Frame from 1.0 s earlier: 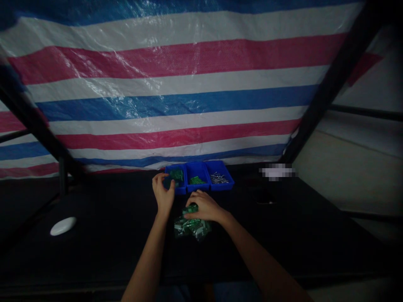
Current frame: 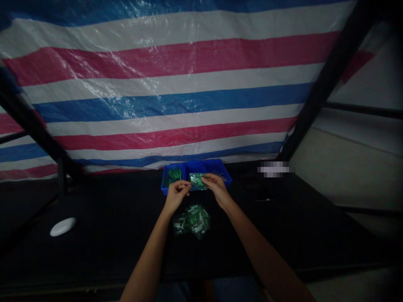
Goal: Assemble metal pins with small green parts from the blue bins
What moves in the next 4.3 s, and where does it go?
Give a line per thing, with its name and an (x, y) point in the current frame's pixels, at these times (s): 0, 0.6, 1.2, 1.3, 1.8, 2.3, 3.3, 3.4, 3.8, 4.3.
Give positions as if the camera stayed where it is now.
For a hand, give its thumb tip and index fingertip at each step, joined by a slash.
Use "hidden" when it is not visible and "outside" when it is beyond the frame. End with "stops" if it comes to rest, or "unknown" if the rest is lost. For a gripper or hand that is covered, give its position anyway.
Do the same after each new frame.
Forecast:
small clear bag of green parts: (197, 180) (195, 182) (193, 181) (193, 178) (192, 177) (192, 180) (177, 175) (170, 174) (162, 174) (174, 176)
left hand: (191, 186)/(192, 186) (191, 186)/(190, 186) (186, 182)/(188, 179) (188, 183)/(186, 177) (188, 183)/(186, 178) (187, 184)/(186, 179) (174, 178)/(173, 176) (167, 177)/(162, 173) (165, 179)/(157, 172) (166, 181)/(164, 172)
right hand: (201, 179)/(201, 178) (199, 180)/(200, 182) (201, 180)/(198, 179) (200, 183)/(198, 175) (198, 183)/(198, 178) (199, 182)/(199, 180) (200, 183)/(197, 179) (200, 184)/(197, 181) stops

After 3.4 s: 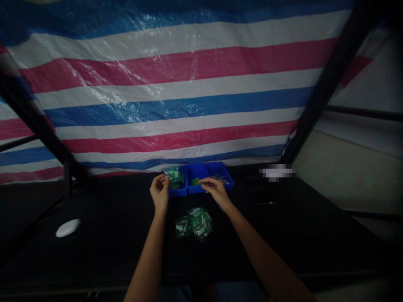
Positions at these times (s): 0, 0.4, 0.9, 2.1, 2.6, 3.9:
small clear bag of green parts: hidden hidden hidden (186, 220) (186, 208) (195, 182)
left hand: (169, 179)/(165, 175) (168, 181)/(160, 174) (168, 183)/(167, 174) (169, 181)/(169, 180) (174, 181)/(174, 180) (189, 185)/(188, 185)
right hand: (202, 186)/(199, 183) (200, 187)/(198, 185) (200, 187)/(197, 185) (185, 230)/(183, 218) (187, 206)/(185, 203) (202, 184)/(200, 182)

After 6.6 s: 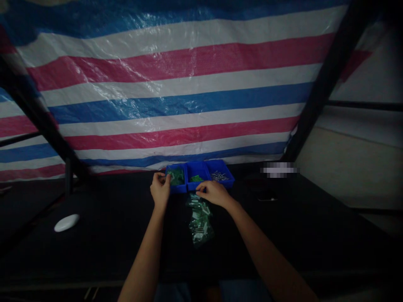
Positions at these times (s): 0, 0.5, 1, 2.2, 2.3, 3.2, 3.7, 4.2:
small clear bag of green parts: (195, 200) (192, 198) (192, 198) (194, 176) (194, 177) (192, 179) (192, 179) (190, 185)
left hand: (170, 176)/(165, 176) (169, 176)/(167, 178) (172, 180)/(170, 176) (188, 180)/(188, 180) (188, 180)/(188, 180) (187, 180)/(186, 177) (188, 179)/(186, 176) (189, 181)/(191, 177)
right hand: (197, 193)/(196, 191) (196, 205)/(196, 194) (197, 205)/(197, 193) (201, 177)/(200, 176) (201, 177)/(200, 176) (201, 178)/(197, 175) (199, 181)/(201, 174) (194, 186)/(195, 184)

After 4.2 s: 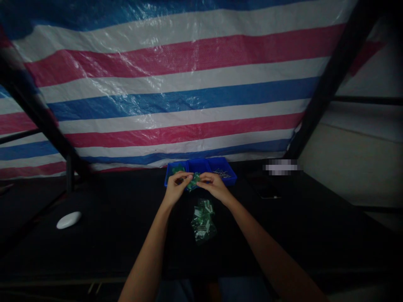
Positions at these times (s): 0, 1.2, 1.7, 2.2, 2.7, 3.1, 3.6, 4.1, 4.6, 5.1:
small clear bag of green parts: (193, 182) (179, 173) stops
small clear bag of green parts: hidden (205, 207) (205, 207) (205, 205) (204, 186) (204, 171) (201, 172) stops
left hand: (192, 178)/(194, 175) (177, 174)/(174, 174) (181, 178)/(179, 181) (182, 178)/(181, 178) (188, 175)/(188, 175) (197, 179)/(198, 177) (194, 178)/(195, 177) stops
right hand: (197, 183)/(198, 181) (202, 183)/(200, 183) (206, 211)/(201, 202) (210, 211)/(207, 199) (210, 182)/(210, 182) (212, 170)/(213, 171) (208, 173)/(210, 174) (207, 173)/(208, 175) (211, 168)/(207, 172) (207, 175)/(210, 173)

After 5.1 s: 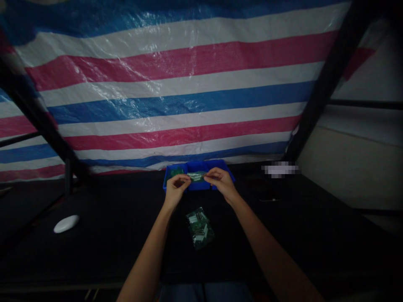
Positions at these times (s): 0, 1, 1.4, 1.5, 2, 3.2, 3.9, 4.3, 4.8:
small clear bag of green parts: (196, 176) (196, 178) (196, 173) (196, 174) (196, 174) (177, 176) stops
small clear bag of green parts: (196, 219) (196, 219) (196, 219) (196, 219) (196, 219) (196, 219) (196, 219) (194, 201) (197, 177)
left hand: (192, 181)/(190, 179) (189, 178)/(190, 175) (190, 180)/(189, 177) (190, 180)/(189, 178) (190, 181)/(187, 178) (181, 181)/(178, 186) (185, 183)/(184, 184) (184, 179)/(184, 179) (191, 181)/(191, 181)
right hand: (205, 178)/(208, 176) (205, 178)/(203, 176) (204, 178)/(203, 175) (204, 178)/(203, 176) (204, 178)/(204, 177) (201, 181)/(200, 178) (203, 219)/(199, 210) (200, 201)/(200, 195) (205, 176)/(205, 174)

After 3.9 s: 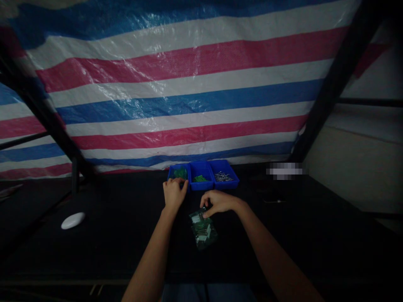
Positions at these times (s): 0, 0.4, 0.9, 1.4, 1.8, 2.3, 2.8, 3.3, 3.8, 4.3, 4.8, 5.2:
small clear bag of green parts: (200, 219) (198, 201) (200, 177) (200, 178) (198, 177) (198, 176) (199, 176) (199, 177) (198, 174) (197, 175) (197, 184) (180, 176)
left hand: (188, 183)/(187, 183) (188, 178)/(188, 179) (195, 181)/(195, 181) (195, 182)/(194, 181) (191, 178)/(192, 173) (192, 179)/(189, 172) (193, 180)/(192, 176) (192, 179)/(193, 176) (192, 180)/(192, 175) (193, 181)/(189, 174) (199, 183)/(192, 187) (183, 178)/(180, 183)
right hand: (206, 219)/(202, 209) (203, 201)/(203, 195) (209, 176)/(209, 174) (208, 177)/(206, 176) (206, 178)/(205, 177) (205, 180)/(205, 173) (205, 180)/(206, 177) (206, 178)/(206, 176) (208, 177)/(204, 174) (207, 178)/(204, 174) (204, 181)/(201, 179) (202, 188)/(199, 185)

